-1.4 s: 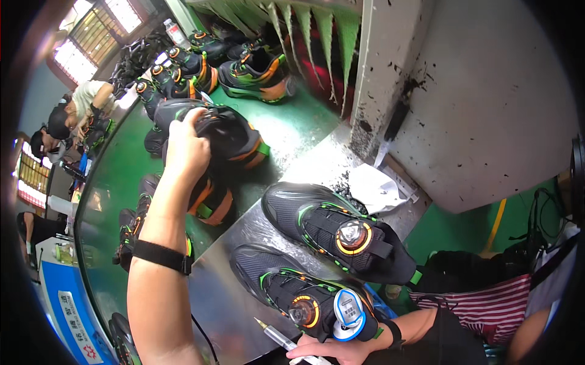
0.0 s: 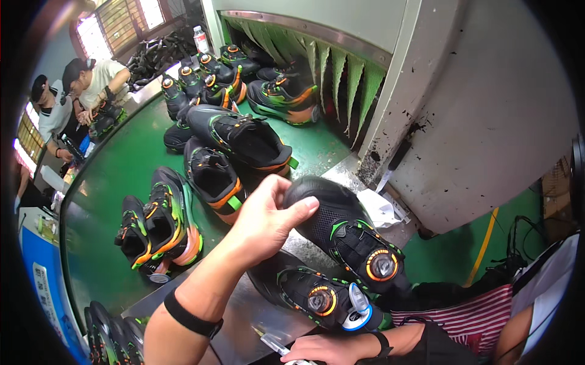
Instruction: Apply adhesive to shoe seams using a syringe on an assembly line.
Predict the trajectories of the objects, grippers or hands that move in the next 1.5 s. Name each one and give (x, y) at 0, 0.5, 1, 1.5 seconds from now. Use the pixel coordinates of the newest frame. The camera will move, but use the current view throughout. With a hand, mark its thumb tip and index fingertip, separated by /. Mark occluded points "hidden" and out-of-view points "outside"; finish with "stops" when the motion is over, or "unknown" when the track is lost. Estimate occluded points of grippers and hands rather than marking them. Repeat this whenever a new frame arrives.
black sneaker with green and orange trim: (347, 237) (166, 358) outside outside
clear glue syringe with white rag: (277, 346) (293, 341) (307, 353) outside
left hand: (306, 201)/(295, 194) (117, 337)/(119, 306) outside/(207, 345) outside/(232, 353)
right hand: outside outside/(285, 346) outside/(312, 355) outside

